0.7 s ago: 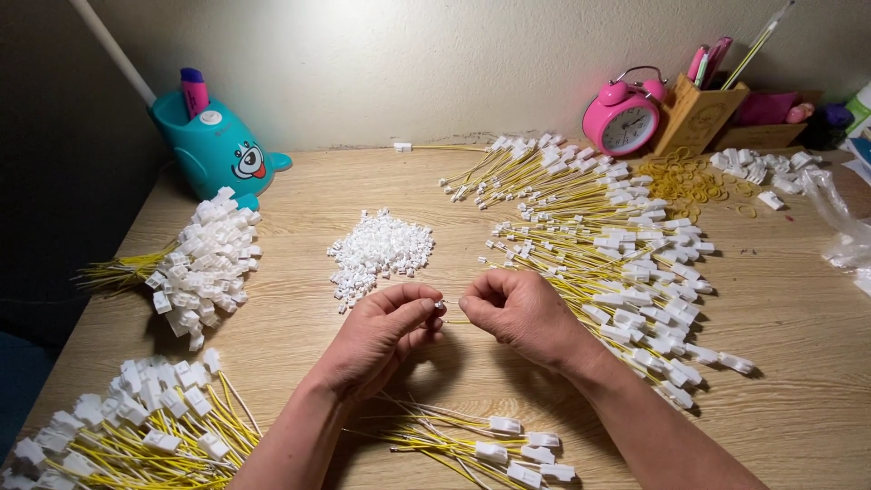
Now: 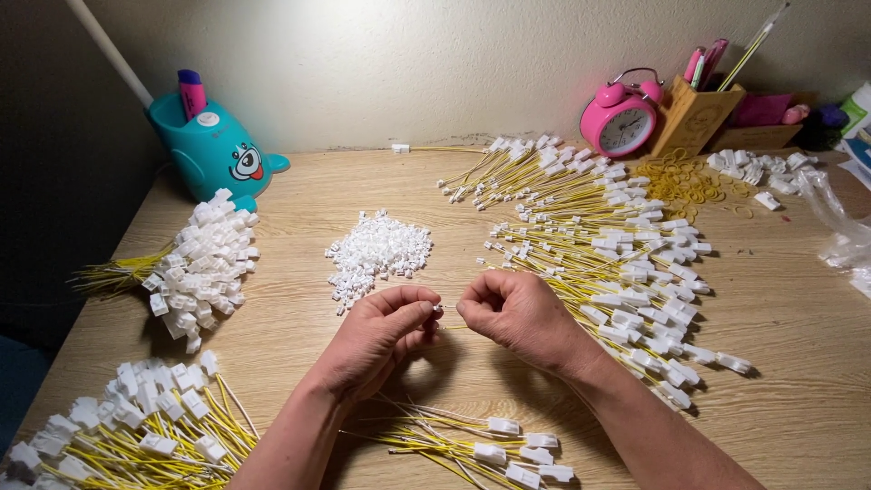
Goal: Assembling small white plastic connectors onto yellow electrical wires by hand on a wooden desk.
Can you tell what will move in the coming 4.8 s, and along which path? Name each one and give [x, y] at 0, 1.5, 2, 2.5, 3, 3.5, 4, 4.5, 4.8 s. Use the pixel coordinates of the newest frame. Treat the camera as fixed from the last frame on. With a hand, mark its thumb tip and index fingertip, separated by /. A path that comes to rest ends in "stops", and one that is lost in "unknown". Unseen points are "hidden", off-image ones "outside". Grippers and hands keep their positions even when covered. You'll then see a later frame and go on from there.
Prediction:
yellow and white wire pair with white plug: [463, 314] [454, 315] [456, 306] [465, 308] [468, 311] [466, 312] [465, 311] [484, 307] [526, 311]
small white plastic connector: [438, 308] [440, 308] [436, 304] [438, 308] [438, 310] [439, 311] [437, 309] [443, 300] [473, 291]
left hand: [434, 307]/[439, 299] [435, 305]/[432, 284] [428, 300]/[425, 281] [430, 303]/[429, 283] stops
right hand: [463, 306]/[465, 307] [458, 310]/[452, 308] [451, 308]/[455, 311] [460, 309]/[471, 314] [460, 312]/[475, 317] [458, 311]/[470, 317] [453, 305]/[462, 311] [463, 305]/[467, 307] [522, 320]/[521, 307]

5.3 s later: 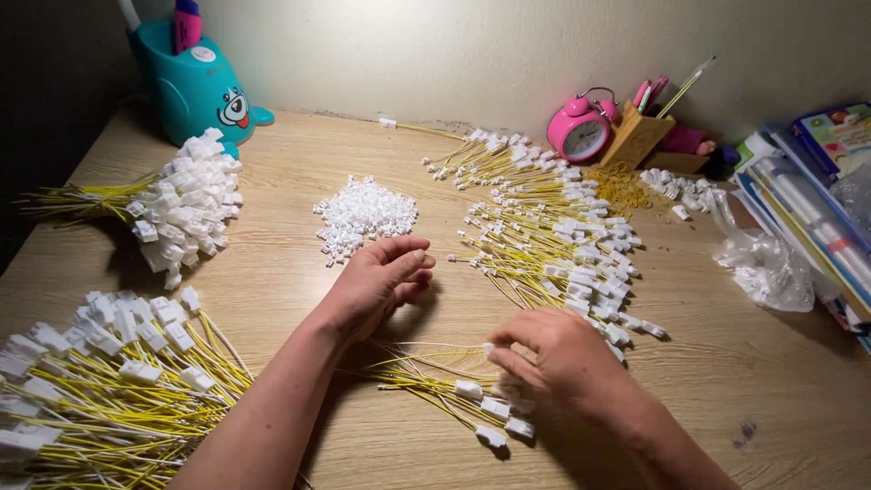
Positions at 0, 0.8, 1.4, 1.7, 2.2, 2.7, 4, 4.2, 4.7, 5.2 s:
yellow and white wire pair with white plug: [446, 347] [495, 275] [467, 278] [434, 264] [431, 275] [428, 277] [439, 263] stops
left hand: [423, 256]/[426, 246] [428, 256]/[433, 254] [418, 255]/[422, 256] [419, 256]/[420, 252] [364, 225]/[367, 215] [395, 230]/[394, 232] [408, 252]/[411, 246] [413, 256]/[417, 253] [413, 257]/[413, 249] [415, 259]/[416, 256]
right hand: [490, 354]/[494, 349] [536, 288]/[539, 284] [485, 292]/[489, 275] [431, 258]/[426, 259] [433, 268]/[431, 269] [436, 270]/[434, 272] [444, 263]/[448, 271] [447, 262]/[451, 270] [449, 261]/[455, 270] [457, 259]/[454, 268]

